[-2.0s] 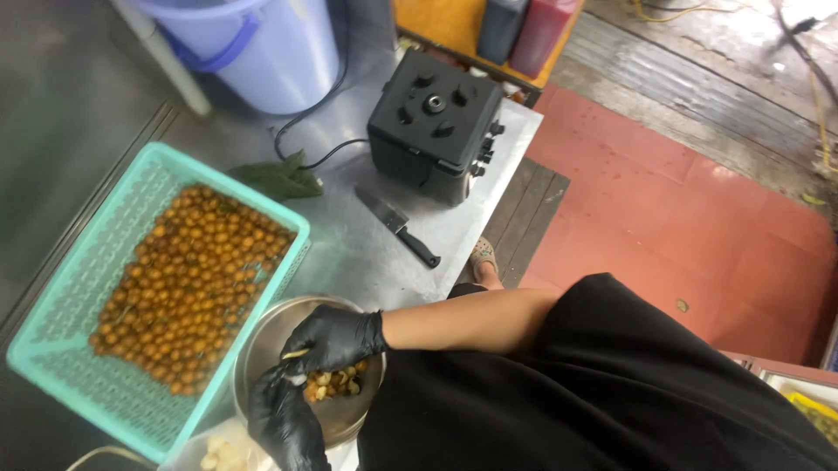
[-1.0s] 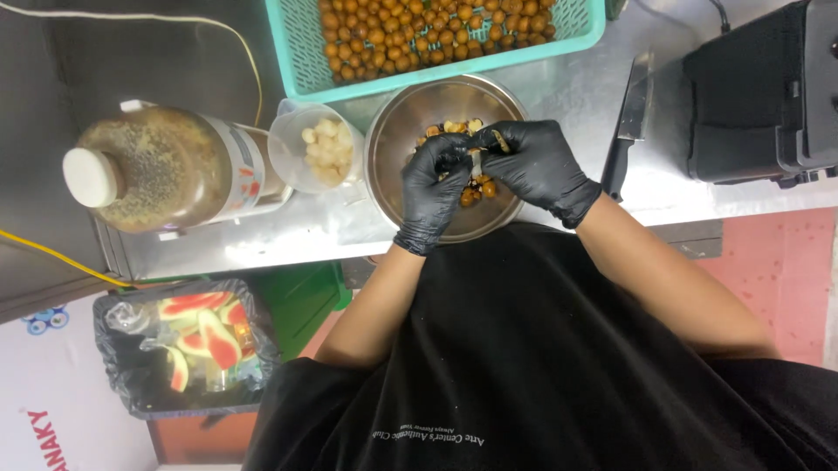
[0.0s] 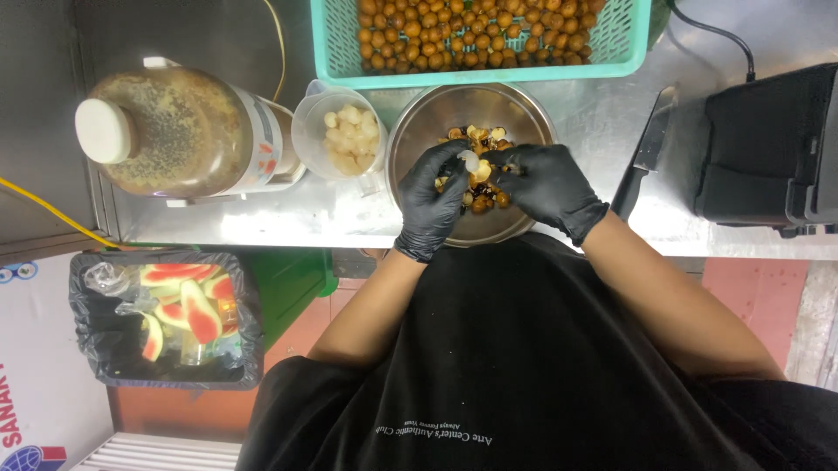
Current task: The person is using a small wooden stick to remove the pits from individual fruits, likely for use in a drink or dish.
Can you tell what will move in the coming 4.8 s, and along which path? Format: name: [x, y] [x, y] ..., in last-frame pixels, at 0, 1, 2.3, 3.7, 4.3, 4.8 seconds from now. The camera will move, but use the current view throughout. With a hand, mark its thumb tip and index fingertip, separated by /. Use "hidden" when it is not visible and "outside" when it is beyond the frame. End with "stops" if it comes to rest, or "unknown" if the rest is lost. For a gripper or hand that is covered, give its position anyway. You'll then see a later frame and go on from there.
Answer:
small wooden stick: [508, 167] hidden hidden hidden [477, 120] [560, 202]
left hand: [462, 166]/[459, 142] [467, 164]/[463, 143] [360, 150]/[357, 124] [401, 172]/[399, 155] [440, 143]/[447, 124] [475, 158]/[481, 138]
right hand: [490, 187]/[491, 166] [477, 162]/[475, 141] [460, 160]/[452, 148] [498, 17]/outside [470, 152]/[452, 116] [529, 166]/[510, 149]

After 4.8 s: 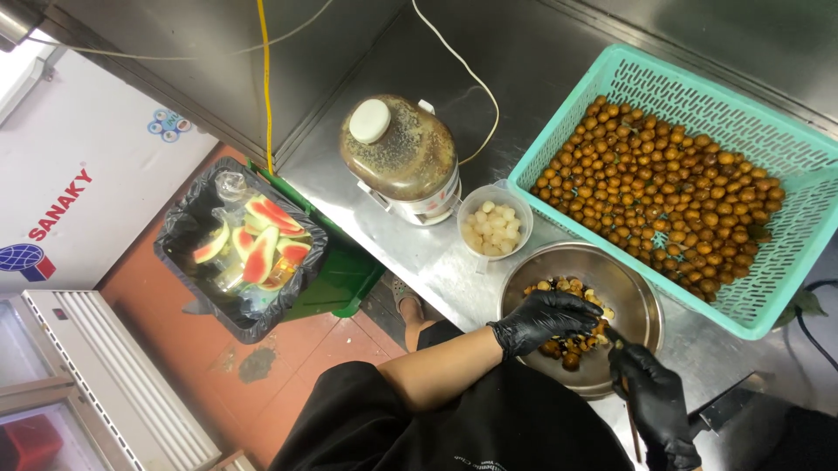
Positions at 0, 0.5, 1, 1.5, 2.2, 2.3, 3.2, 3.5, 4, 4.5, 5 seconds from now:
small wooden stick: [628, 406] [605, 340] [614, 336] [614, 334] [614, 299] [609, 299] [606, 297] [612, 309] [611, 321] hidden hidden
longan fruit: [584, 293] [582, 291] [580, 289] [579, 277] [581, 273] [582, 275] [592, 280] [603, 295] [607, 307] [611, 321] [620, 317]
left hand: [582, 323]/[595, 313] [578, 308]/[587, 299] [575, 295]/[587, 283] [574, 288]/[583, 267] [565, 272]/[587, 256] [565, 275]/[581, 261] [586, 293]/[595, 269] [597, 307]/[606, 288] [600, 316]/[612, 291] [605, 334]/[616, 313] [613, 335]/[625, 306]
right hand: [619, 360]/[610, 336] [606, 359]/[606, 341] [618, 359]/[617, 337] [617, 356]/[618, 335] [615, 311]/[621, 292] [609, 310]/[617, 290] [615, 320]/[617, 300] [626, 318]/[624, 305] [625, 330]/[625, 316] [631, 345]/[634, 324] [639, 345]/[638, 334]

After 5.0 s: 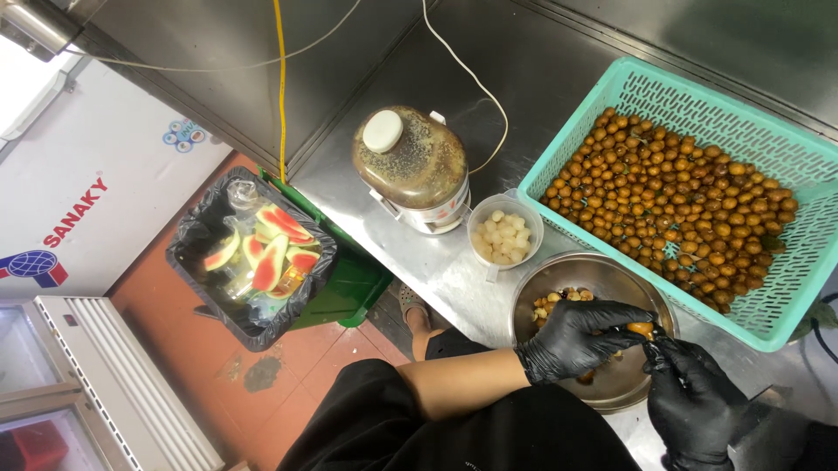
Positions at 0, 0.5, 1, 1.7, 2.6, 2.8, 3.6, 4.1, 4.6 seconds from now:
small wooden stick: hidden hidden hidden hidden [634, 320] [637, 321] [630, 329] [630, 328] [653, 321]
longan fruit: [640, 327] [635, 321] [640, 324] hidden [620, 306] [627, 308] [617, 319] [632, 316] [616, 323]
left hand: [633, 345]/[645, 315] [639, 337]/[646, 315] [640, 337]/[648, 315] [611, 336]/[634, 312] [608, 312]/[623, 295] [616, 318]/[632, 299] [600, 321]/[619, 309] [611, 321]/[629, 309] [611, 337]/[620, 315]
right hand: [659, 356]/[658, 344] [651, 357]/[645, 355] [656, 352]/[655, 343] [656, 350]/[654, 337] [643, 344]/[639, 321] [646, 350]/[643, 321] [641, 348]/[636, 333] [646, 350]/[636, 336] [641, 330]/[643, 323]

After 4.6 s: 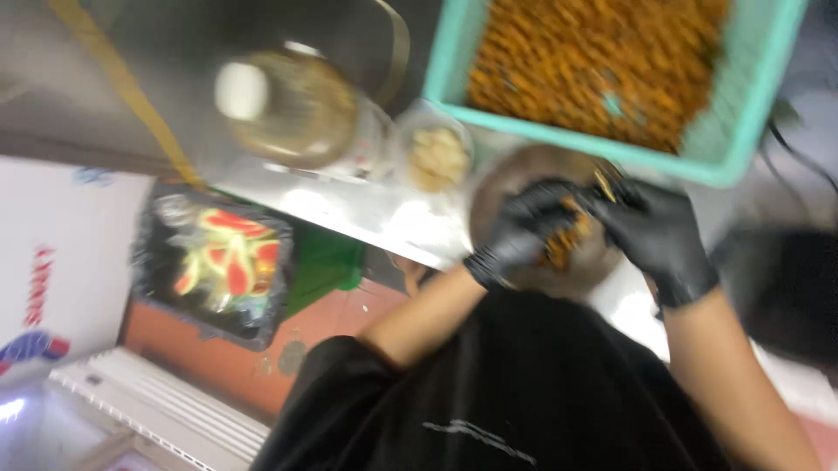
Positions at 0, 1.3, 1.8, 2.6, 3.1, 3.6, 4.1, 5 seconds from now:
small wooden stick: [606, 187] [625, 249] [624, 227] [619, 259] [613, 260] [617, 255] [598, 209] [600, 215]
longan fruit: [571, 203] [588, 217] [592, 226] [593, 228] [601, 230] [601, 221] hidden hidden
left hand: [571, 219]/[573, 193] [584, 225]/[583, 208] [592, 233]/[593, 216] [587, 243]/[594, 220] [592, 244]/[597, 223] [592, 225]/[601, 198] [445, 158]/[446, 134] [579, 249]/[592, 236]
right hand: [595, 203]/[597, 193] [605, 223]/[603, 208] [597, 233]/[604, 216] [622, 221]/[602, 216] [629, 229]/[598, 197] [623, 239]/[610, 196] [580, 233]/[585, 214] [654, 119]/[666, 99]

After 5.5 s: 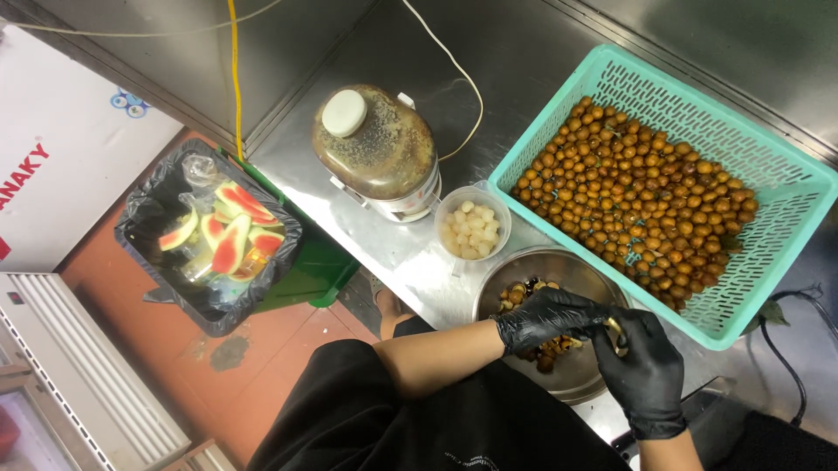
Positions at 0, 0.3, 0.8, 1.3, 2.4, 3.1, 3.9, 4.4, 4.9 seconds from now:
small wooden stick: [617, 331] [611, 335] [632, 321] [624, 316] hidden hidden hidden hidden hidden
longan fruit: hidden [600, 311] [606, 291] [596, 280] [616, 310] [620, 317] [624, 321] [632, 330] [640, 333]
left hand: [591, 319]/[602, 316] [591, 319]/[606, 302] [592, 306]/[600, 287] [574, 286]/[593, 258] [609, 331]/[615, 296] [617, 335]/[620, 307] [618, 340]/[627, 315] [631, 351]/[634, 317] [638, 354]/[640, 323]
right hand: [597, 332]/[609, 308] [610, 346]/[613, 326] [633, 340]/[642, 317] [624, 328]/[635, 319] [632, 340]/[637, 329] [643, 342]/[641, 338] [637, 355]/[630, 349] [639, 364]/[645, 360] [639, 406]/[656, 374]

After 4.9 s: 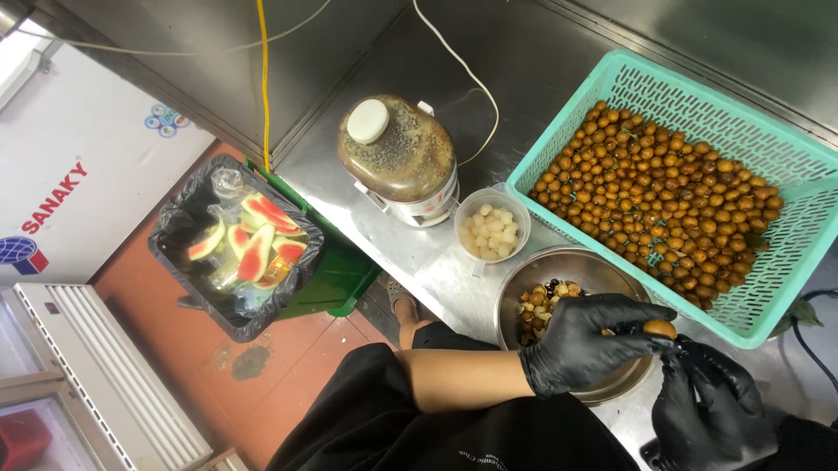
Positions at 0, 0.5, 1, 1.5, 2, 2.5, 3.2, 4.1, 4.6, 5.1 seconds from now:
small wooden stick: hidden [647, 306] [697, 333] [630, 302] [737, 392] [696, 357] [647, 316] [648, 351] [661, 369] [637, 385]
longan fruit: [659, 328] [636, 298] [607, 279] [612, 292] [619, 290] [630, 299] [628, 295] [612, 311] [614, 303] [615, 321]
left hand: [657, 349]/[659, 318] [618, 293]/[631, 290] [594, 275]/[607, 264] [606, 309]/[613, 280] [613, 305]/[624, 272] [611, 306]/[631, 279] [619, 306]/[631, 278] [601, 302]/[613, 298] [596, 292]/[613, 292] [610, 336]/[637, 308]
right hand: [660, 406]/[677, 373] [667, 318]/[667, 310] [641, 311]/[639, 288] [644, 320]/[644, 302] [644, 323]/[644, 298] [644, 330]/[645, 307] [652, 325]/[660, 308] [635, 335]/[621, 325] [640, 333]/[626, 323] [633, 334]/[616, 333]

